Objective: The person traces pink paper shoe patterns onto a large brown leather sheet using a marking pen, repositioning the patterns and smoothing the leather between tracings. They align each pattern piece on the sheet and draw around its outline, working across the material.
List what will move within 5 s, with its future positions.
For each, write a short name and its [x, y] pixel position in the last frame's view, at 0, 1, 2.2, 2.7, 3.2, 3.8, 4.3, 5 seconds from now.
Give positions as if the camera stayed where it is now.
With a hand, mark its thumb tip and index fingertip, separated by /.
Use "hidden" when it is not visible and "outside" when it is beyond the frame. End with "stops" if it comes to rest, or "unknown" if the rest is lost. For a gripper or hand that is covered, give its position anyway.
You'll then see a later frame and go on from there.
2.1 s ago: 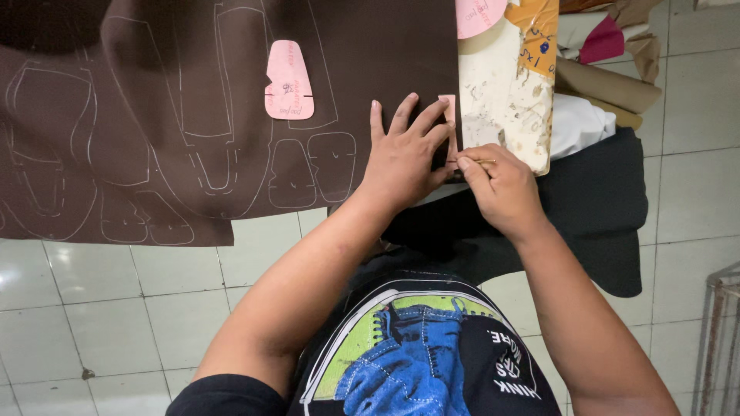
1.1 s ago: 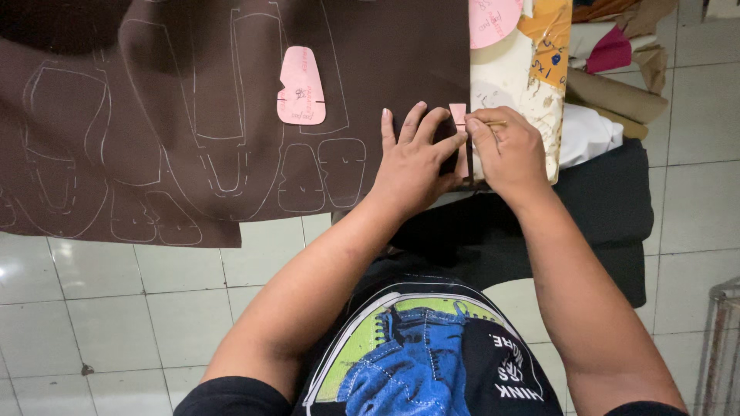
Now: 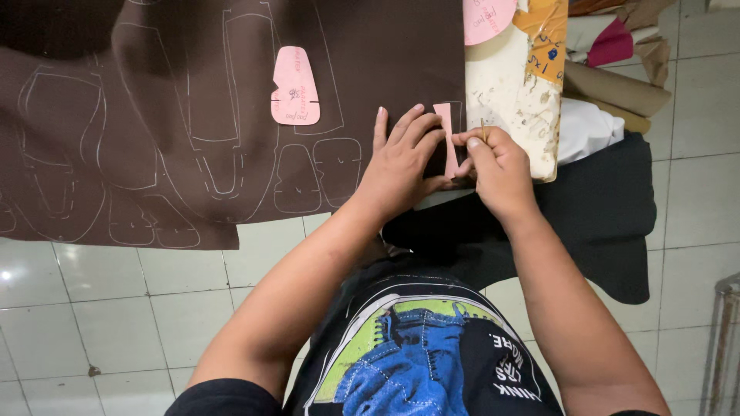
thin gold marking pen: [483, 132] [471, 152] [470, 154] [482, 97] [458, 100] [456, 154] [462, 184] [459, 174]
left hand: [449, 182]/[446, 128] [427, 177]/[431, 125] [427, 175]/[435, 138] [426, 166]/[434, 134] [425, 166]/[432, 137] [426, 160]/[431, 138] [426, 163]/[430, 141] [430, 174]/[430, 140]
right hand: [469, 133]/[454, 134] [456, 159]/[442, 145] [457, 164]/[442, 151] [466, 92]/[459, 89] [450, 94]/[447, 89] [456, 158]/[454, 153] [456, 187]/[455, 182] [451, 177]/[450, 172]

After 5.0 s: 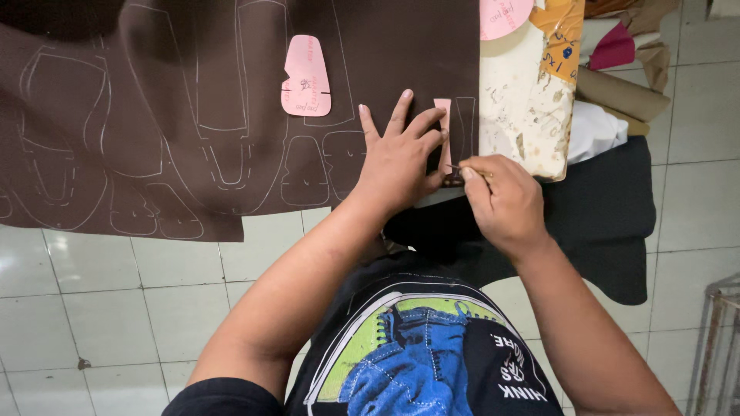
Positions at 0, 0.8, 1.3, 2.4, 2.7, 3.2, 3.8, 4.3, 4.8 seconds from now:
narrow pink paper pattern strip: [446, 136] [446, 135] [445, 135] [424, 140] stops
thin gold marking pen: [473, 171] [476, 123] [457, 105] [458, 162] [460, 162] [456, 165] [474, 93] [445, 100] [446, 111]
left hand: [441, 171]/[442, 137] [438, 169]/[445, 121] [440, 172]/[446, 129] [415, 176]/[418, 125] [416, 177]/[418, 125] [417, 178]/[417, 127] [416, 165]/[426, 128] stops
right hand: [464, 174]/[463, 169] [473, 120]/[474, 115] [451, 106]/[453, 101] [445, 164]/[435, 149] [446, 163]/[435, 150] [446, 165]/[433, 151] [458, 92]/[453, 89] [434, 95]/[429, 92] [440, 115]/[440, 110]

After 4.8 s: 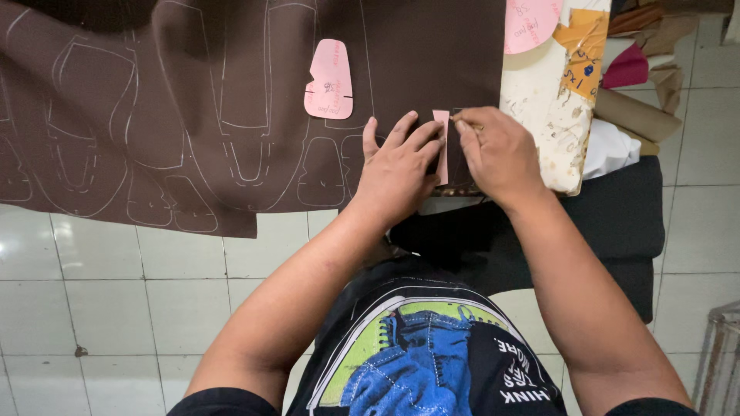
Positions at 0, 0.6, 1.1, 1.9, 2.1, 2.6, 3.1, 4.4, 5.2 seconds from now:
narrow pink paper pattern strip: [444, 147] [443, 145] [444, 145] [442, 145] [442, 147] [443, 145] [443, 147] [421, 148] [422, 147]
thin gold marking pen: [467, 122] [471, 191] [461, 195] [457, 152] [458, 142] [461, 133] [474, 124] [453, 168] [469, 116]
left hand: [432, 178]/[441, 139] [434, 176]/[442, 152] [435, 178]/[441, 154] [439, 166]/[441, 135] [437, 173]/[441, 116] [434, 190]/[444, 146] [433, 192]/[440, 148] [412, 184]/[417, 138] [412, 182]/[422, 150]
right hand: [461, 126]/[461, 121] [463, 193]/[462, 188] [448, 195]/[445, 188] [448, 156]/[449, 152] [448, 142]/[448, 136] [455, 132]/[454, 129] [474, 119]/[466, 122] [448, 174]/[433, 165] [466, 121]/[460, 120]

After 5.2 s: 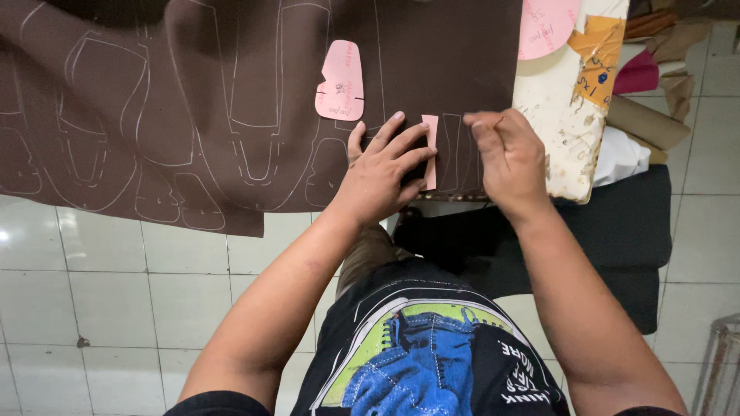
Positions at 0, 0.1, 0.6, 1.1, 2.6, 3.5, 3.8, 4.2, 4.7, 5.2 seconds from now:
narrow pink paper pattern strip: [431, 151] [431, 151] [432, 150] [431, 151] [432, 141] [431, 139] [431, 140] [428, 150] [413, 152] [411, 153]
thin gold marking pen: [481, 122] [480, 115] [456, 115] [457, 136] [438, 177] [446, 139] [441, 118] [456, 153] [448, 168] [443, 169]
left hand: [420, 186]/[431, 154] [420, 186]/[431, 153] [420, 187]/[431, 156] [420, 183]/[426, 167] [422, 196]/[429, 151] [428, 180]/[432, 150] [430, 182]/[430, 152] [409, 186]/[409, 142] [402, 186]/[408, 144] [401, 185]/[408, 145]
right hand: [478, 127]/[472, 126] [472, 120]/[466, 116] [446, 113]/[442, 109] [448, 140]/[448, 135] [429, 179]/[430, 176] [437, 139]/[439, 136] [438, 117]/[438, 115] [448, 160]/[439, 159] [438, 173]/[424, 164] [437, 176]/[423, 168]

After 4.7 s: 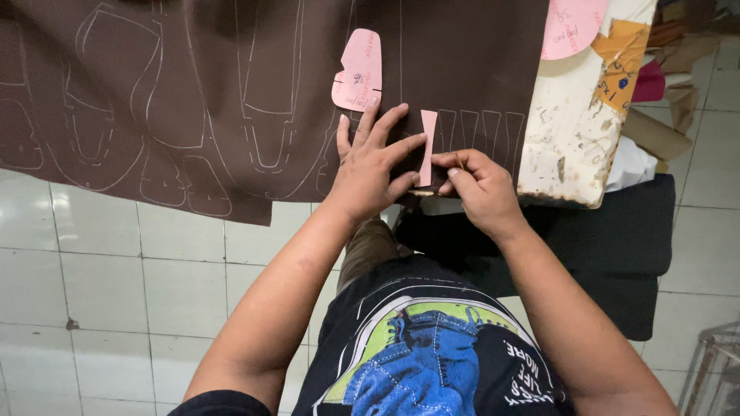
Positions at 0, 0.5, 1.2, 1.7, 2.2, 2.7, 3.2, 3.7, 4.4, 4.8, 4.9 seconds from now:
thin gold marking pen: [462, 166] [457, 166] [455, 167] [446, 175] [446, 126] [436, 117] [442, 111] [448, 138] [435, 199] [440, 176] [434, 175]
left hand: [414, 181]/[424, 139] [413, 181]/[423, 141] [413, 182]/[422, 140] [415, 176]/[425, 154] [437, 178]/[427, 145] [428, 182]/[425, 167] [411, 181]/[421, 156] [415, 175]/[416, 162] [419, 175]/[425, 158] [420, 186]/[422, 160] [423, 186]/[423, 159]
right hand: [451, 170]/[438, 161] [451, 173]/[436, 165] [450, 175]/[436, 167] [445, 183]/[435, 168] [441, 129]/[441, 124] [427, 119]/[428, 115] [433, 112]/[434, 107] [445, 145]/[446, 137] [430, 201]/[430, 194] [436, 180]/[436, 178] [428, 179]/[428, 176]

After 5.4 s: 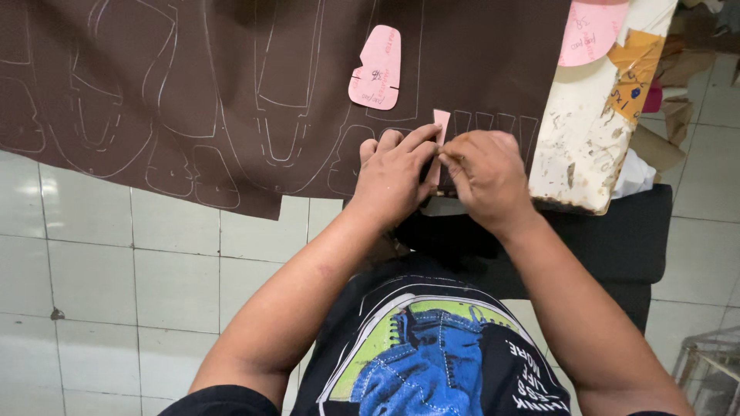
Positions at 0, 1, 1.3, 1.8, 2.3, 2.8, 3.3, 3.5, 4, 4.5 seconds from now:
narrow pink paper pattern strip: [439, 141] [472, 148] [552, 72] [542, 71] [542, 71] [542, 68] stops
thin gold marking pen: [452, 157] [492, 168] [582, 90] [625, 45] outside hidden hidden hidden hidden hidden
large rounded pink paper pattern: [591, 32] [591, 32] [591, 32] [587, 28] outside stops
left hand: [435, 173]/[436, 149] [408, 170]/[415, 129] [429, 149]/[438, 124] [490, 149]/[531, 104] [488, 149]/[523, 109] [516, 107]/[543, 47] [530, 101]/[545, 37] [531, 99]/[544, 36] [529, 97]/[544, 38] [517, 95]/[546, 41]
right hand: [444, 158]/[447, 154] [479, 159]/[488, 154] [545, 81]/[546, 84] [584, 18]/[603, 18] outside [548, 107]/[549, 74] [543, 104]/[547, 58] [534, 110]/[547, 58] [534, 107]/[542, 62] [533, 103]/[546, 62]

